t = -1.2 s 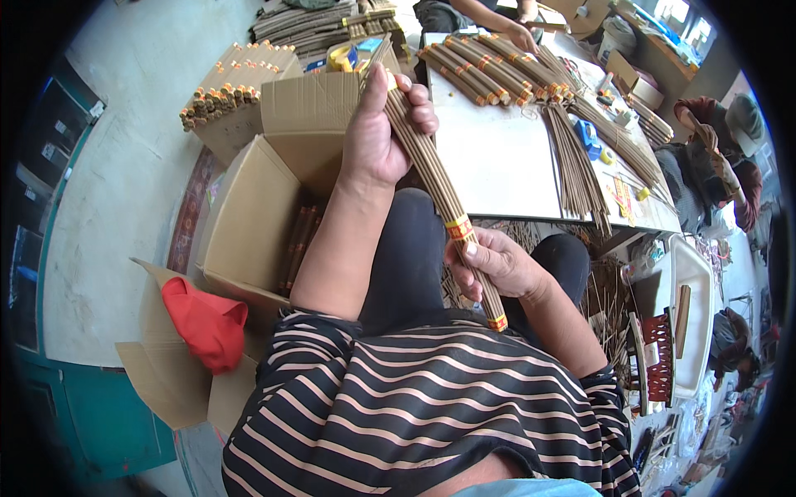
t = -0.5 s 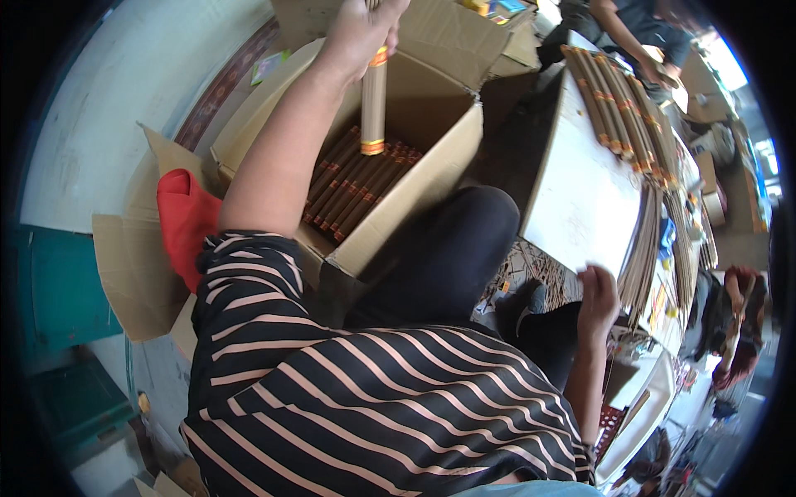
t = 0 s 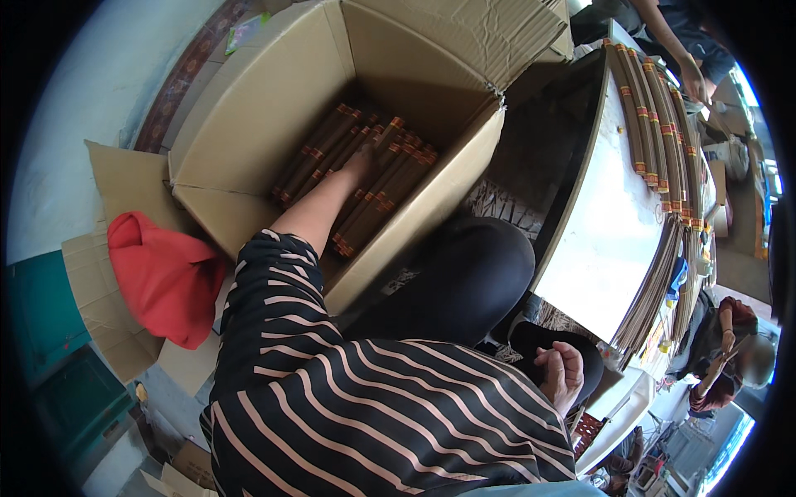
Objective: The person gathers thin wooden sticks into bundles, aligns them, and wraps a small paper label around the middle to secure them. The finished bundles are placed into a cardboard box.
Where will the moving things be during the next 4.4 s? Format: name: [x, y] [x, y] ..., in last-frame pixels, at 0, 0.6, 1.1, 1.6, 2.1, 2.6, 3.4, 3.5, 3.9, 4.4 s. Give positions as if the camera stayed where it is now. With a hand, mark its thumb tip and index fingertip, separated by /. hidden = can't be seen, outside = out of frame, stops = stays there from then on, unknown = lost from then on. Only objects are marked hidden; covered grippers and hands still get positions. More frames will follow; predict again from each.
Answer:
labeled stick bundle: [368, 162] [353, 185] hidden hidden hidden hidden hidden hidden hidden hidden
bunch of unlabeled wooden sticks: [659, 283] [659, 283] [659, 283] [659, 283] [659, 283] [645, 290] [660, 294] [661, 297] [657, 324] [669, 327]
left hand: [372, 161]/[368, 153] [366, 168]/[363, 160] [370, 101]/[363, 92] [598, 394]/[615, 392] [615, 400]/[625, 399] [618, 315]/[619, 303] [622, 303]/[620, 297] [621, 302]/[619, 296] [623, 302]/[618, 298] [661, 320]/[652, 297]
right hand: [553, 352]/[554, 343] [548, 349]/[548, 342] [535, 355]/[541, 345] [624, 310]/[622, 296] [664, 303]/[664, 297] [634, 302]/[641, 311] [648, 316]/[652, 314] [650, 319]/[652, 317] [648, 341]/[650, 337] [652, 359]/[652, 342]

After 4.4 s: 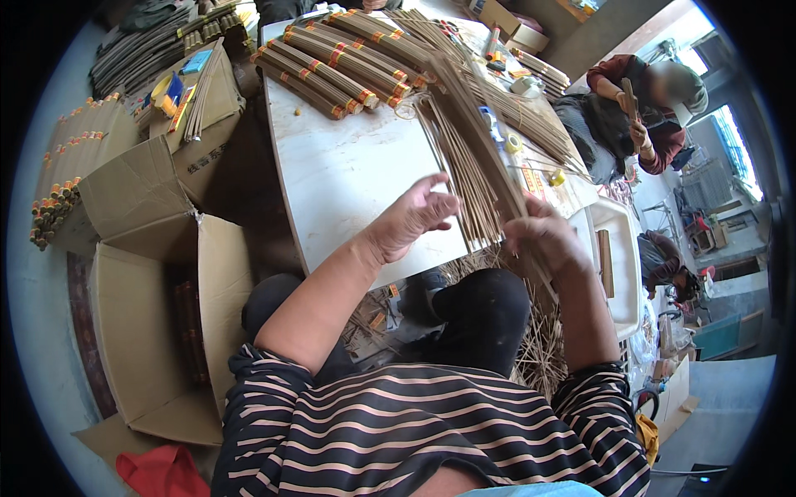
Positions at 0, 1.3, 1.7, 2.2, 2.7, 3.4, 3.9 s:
bunch of unlabeled wooden sticks: [500, 180] [402, 145] [369, 140] [348, 214] [375, 243] [359, 233] [357, 235]
left hand: [451, 198]/[453, 182] [448, 136]/[439, 96] [418, 91]/[401, 85] [350, 163]/[345, 172] [370, 187]/[367, 189] [345, 177]/[345, 188] [342, 181]/[342, 193]
right hand: [510, 226]/[500, 210] [369, 195]/[368, 170] [367, 217]/[377, 207] [390, 286]/[402, 277] [389, 302]/[394, 293] [406, 287]/[413, 276] [398, 287]/[406, 280]

